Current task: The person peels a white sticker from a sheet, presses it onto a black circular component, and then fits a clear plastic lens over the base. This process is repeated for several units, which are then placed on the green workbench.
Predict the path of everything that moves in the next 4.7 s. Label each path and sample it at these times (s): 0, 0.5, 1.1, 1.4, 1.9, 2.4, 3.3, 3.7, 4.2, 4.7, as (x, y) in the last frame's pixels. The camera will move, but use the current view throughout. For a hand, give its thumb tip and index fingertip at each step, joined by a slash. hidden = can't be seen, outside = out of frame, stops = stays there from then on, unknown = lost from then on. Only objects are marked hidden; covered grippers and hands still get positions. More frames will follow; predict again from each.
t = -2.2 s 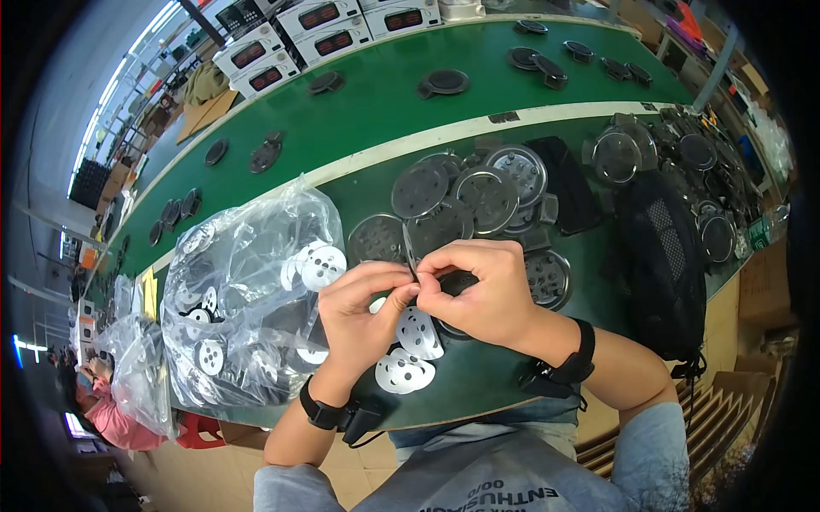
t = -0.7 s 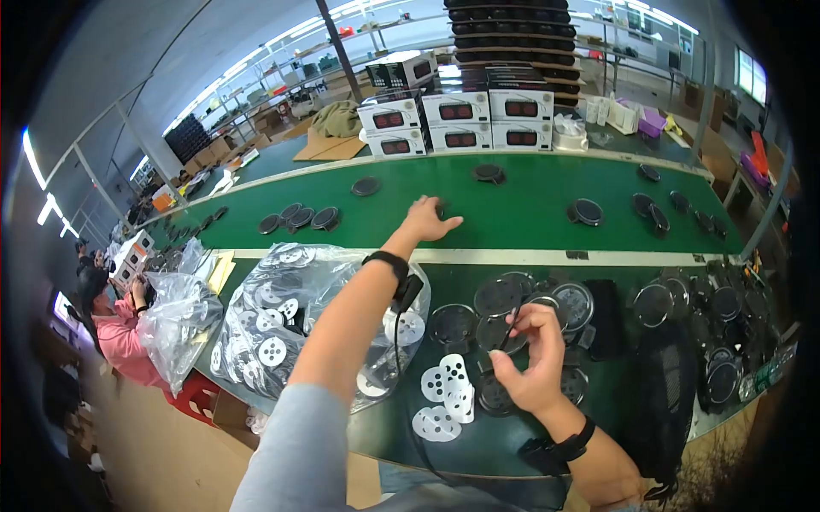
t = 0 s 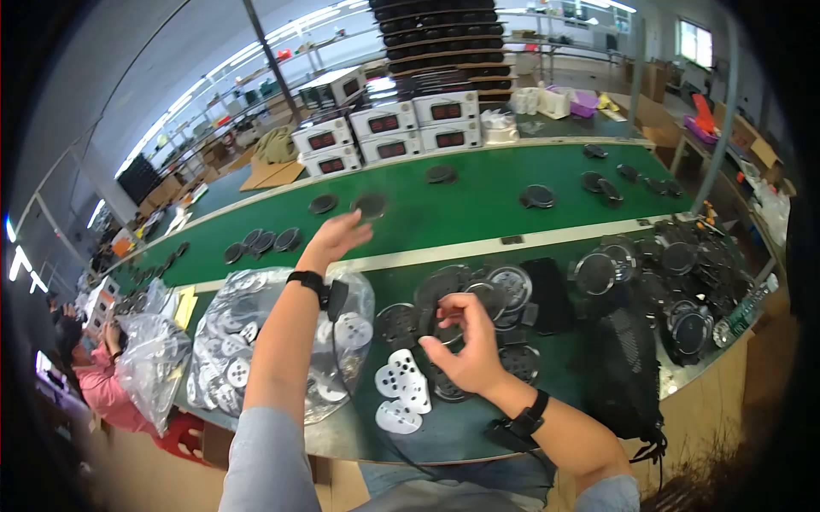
smoky clear plastic lens: (398, 323) (404, 324) (390, 296) (390, 315) (381, 335) (406, 320) (398, 322) (397, 322) (400, 321) (406, 322)
plastic lens with black center: (370, 205) (415, 215) stops
black round adhesive pad: (433, 320) (437, 313) (436, 319) (433, 322) (413, 346) (430, 317) (419, 314) (420, 315) (417, 321) (417, 325)
left hand: (360, 215)/(360, 222) (400, 338)/(404, 300) (389, 290)/(388, 284) (379, 305)/(376, 280) (366, 320)/(387, 316) (391, 339)/(394, 312) (408, 352)/(400, 310) (408, 352)/(398, 310) (406, 353)/(398, 310) (403, 353)/(400, 319)
right hand: (425, 341)/(443, 307) (423, 342)/(449, 290) (426, 343)/(438, 294) (429, 351)/(427, 299) (414, 374)/(407, 319) (430, 340)/(432, 311) (420, 336)/(438, 306) (421, 338)/(439, 308) (414, 348)/(429, 313) (411, 352)/(426, 316)

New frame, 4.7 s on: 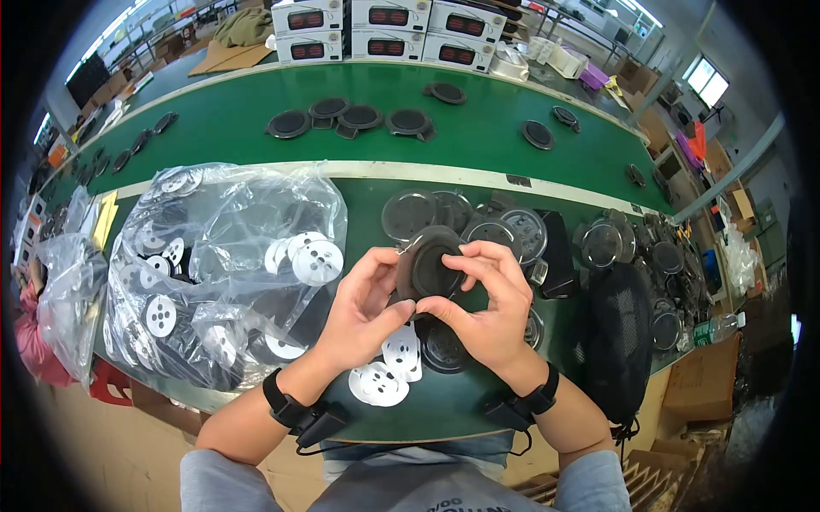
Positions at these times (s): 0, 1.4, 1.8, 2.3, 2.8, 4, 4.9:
smoky clear plastic lens: (429, 266) (435, 277) (434, 294) (441, 244) (670, 189) stops
black round adhesive pad: (436, 270) (427, 276) (430, 297) (444, 241) hidden hidden hidden
left hand: (410, 308)/(411, 259) (411, 294)/(413, 264) (414, 313)/(428, 290) (374, 256)/(363, 201) (175, 252)/(173, 250) (412, 294)/(415, 282) (425, 306)/(424, 300)
right hand: (422, 308)/(451, 260) (442, 290)/(456, 267) (434, 305)/(462, 270) (469, 258)/(474, 232) (462, 273)/(476, 216) (444, 298)/(451, 287) (445, 306)/(447, 293)

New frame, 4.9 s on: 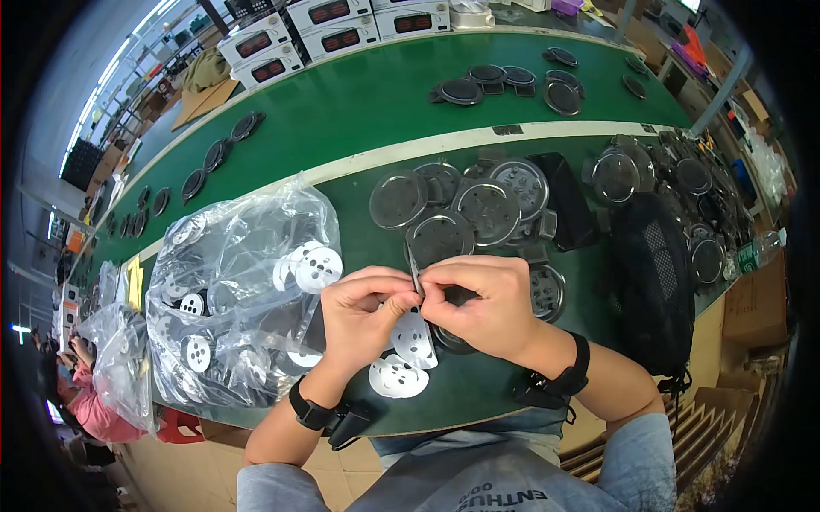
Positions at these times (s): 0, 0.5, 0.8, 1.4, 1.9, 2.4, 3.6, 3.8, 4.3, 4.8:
smoky clear plastic lens: (439, 238) (439, 238) (439, 238) (439, 238) (439, 238) (439, 238) (355, 258) (376, 266) (373, 247) (374, 260)
black round adhesive pad: (414, 270) (417, 271) (419, 274) (434, 275) (290, 252) (422, 257) (317, 334) (314, 296) (346, 245) (350, 253)
white perforated sticker backing: (415, 270) (412, 265) (412, 263) (423, 278) (385, 336) (391, 320) (391, 320) (391, 320) hidden hidden
left hand: (413, 294)/(412, 288) (413, 295)/(411, 286) (411, 292)/(408, 281) (408, 288)/(404, 280) (317, 246)/(316, 234) (391, 262)/(387, 227) (378, 274)/(338, 207) (349, 253)/(351, 235) (385, 287)/(368, 262) (397, 298)/(383, 270)
right hand: (430, 290)/(427, 277) (428, 290)/(427, 278) (426, 287)/(426, 275) (433, 287)/(440, 278) (421, 335)/(425, 321) (443, 263)/(468, 214) (416, 308)/(409, 244) (418, 293)/(413, 236) (435, 258)/(439, 216) (436, 257)/(442, 218)

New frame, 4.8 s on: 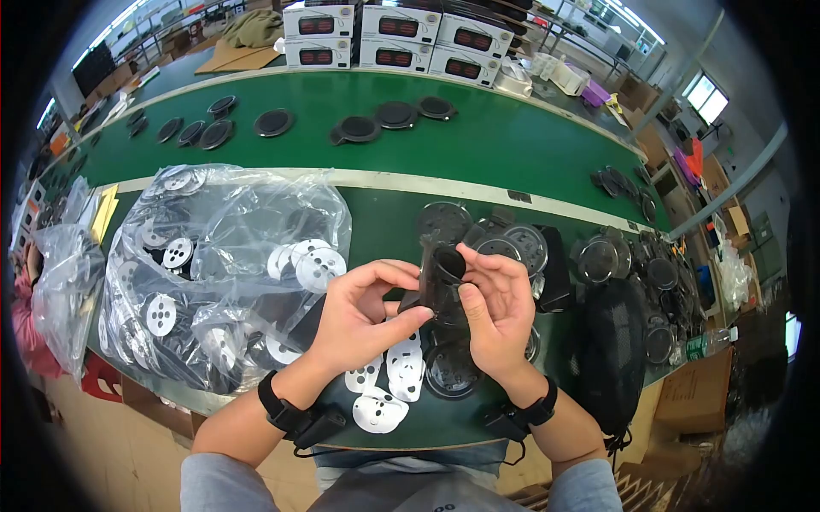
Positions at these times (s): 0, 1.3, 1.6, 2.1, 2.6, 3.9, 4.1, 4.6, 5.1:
smoky clear plastic lens: (437, 276) (427, 287) (435, 296) (632, 201) stops
black round adhesive pad: (448, 265) (425, 290) (434, 297) (632, 201) stops
black round adhesive pad: hidden hidden hidden hidden (186, 261) (446, 291) (440, 286) stops
left hand: (421, 316)/(420, 288) (421, 304)/(420, 272) (402, 277)/(408, 262) (185, 261)/(174, 249) (182, 256)/(176, 252) (420, 308)/(423, 294) (417, 314)/(416, 301) (417, 314)/(417, 305) (424, 315)/(423, 307)
right hand: (465, 289)/(481, 258) (453, 289)/(469, 275) (462, 281)/(467, 288) (471, 286)/(473, 238) (453, 295)/(450, 264) (464, 303)/(473, 296) (449, 315)/(456, 302) (446, 317)/(451, 303) (446, 319)/(451, 308)

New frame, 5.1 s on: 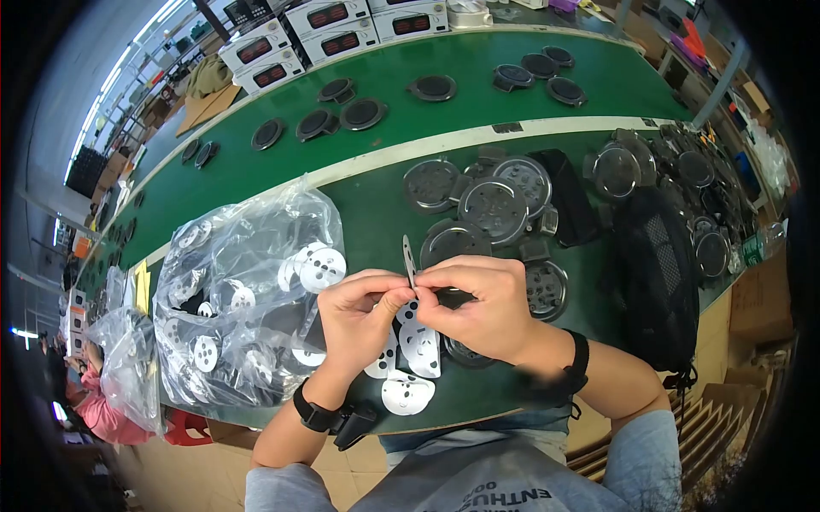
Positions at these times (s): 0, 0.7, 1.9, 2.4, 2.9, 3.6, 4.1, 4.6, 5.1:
smoky clear plastic lens: (455, 244) (455, 244) (459, 255) (372, 240) (391, 248) (388, 255) (377, 260) (370, 258) (358, 276)
black round adhesive pad: (409, 261) (419, 259) (507, 195) (388, 283) (361, 241) (359, 244) (357, 249) (328, 267) (327, 286)
white perforated sticker backing: (410, 261) (414, 261) (410, 334) stops
left hand: (408, 291)/(407, 283) (410, 292)/(409, 281) (435, 261)/(421, 261) (362, 259)/(336, 215) (376, 287)/(356, 260) (387, 293)/(373, 261) (389, 295)/(376, 263) (390, 296)/(367, 272) (387, 284)/(357, 278)
right hand: (425, 291)/(426, 279) (426, 290)/(433, 279) (476, 212)/(495, 188) (424, 297)/(421, 244) (436, 253)/(430, 216) (435, 252)/(429, 214) (434, 256)/(428, 217) (419, 282)/(416, 239) (415, 281)/(416, 242)

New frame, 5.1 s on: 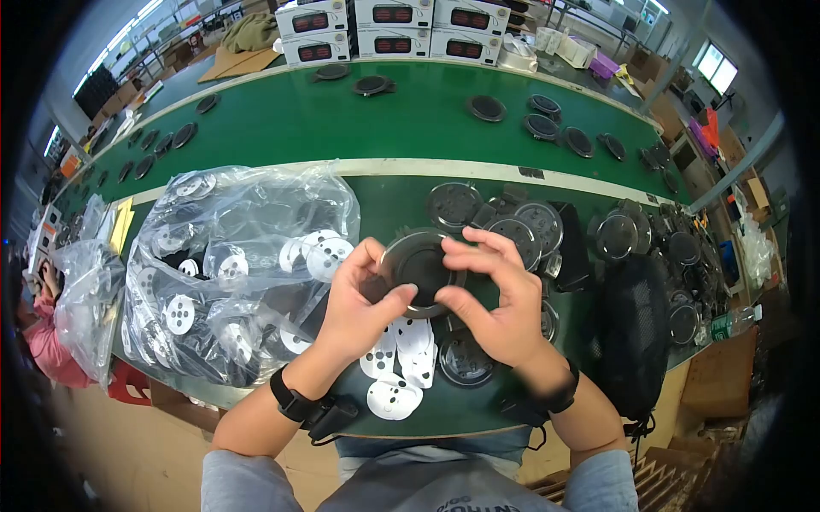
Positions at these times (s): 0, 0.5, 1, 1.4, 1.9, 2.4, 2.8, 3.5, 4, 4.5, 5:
smoky clear plastic lens: (422, 273) (478, 161) (642, 148) stops
black round adhesive pad: (422, 274) (478, 161) (642, 148) stops
black round pad with white backing: hidden hidden (198, 241) (411, 265) (445, 252) (453, 261) (452, 260) (450, 265) (449, 266) (447, 270) (441, 267)
left hand: (416, 288)/(388, 275) (264, 231)/(258, 215) (200, 254)/(189, 240) (375, 259)/(383, 238) (413, 268)/(421, 256) (432, 291)/(438, 277) (437, 292)/(441, 281) (439, 294)/(442, 286) (435, 295)/(439, 287) (433, 296)/(435, 294) (431, 292)/(432, 290)
right hand: (446, 291)/(461, 254) (516, 227)/(520, 197) (468, 267)/(471, 229) (451, 297)/(449, 269) (482, 280)/(476, 266) (462, 287)/(465, 274) (462, 289)/(465, 277) (464, 292)/(465, 283) (463, 292)/(465, 285) (459, 301)/(464, 291) (455, 294)/(452, 283)

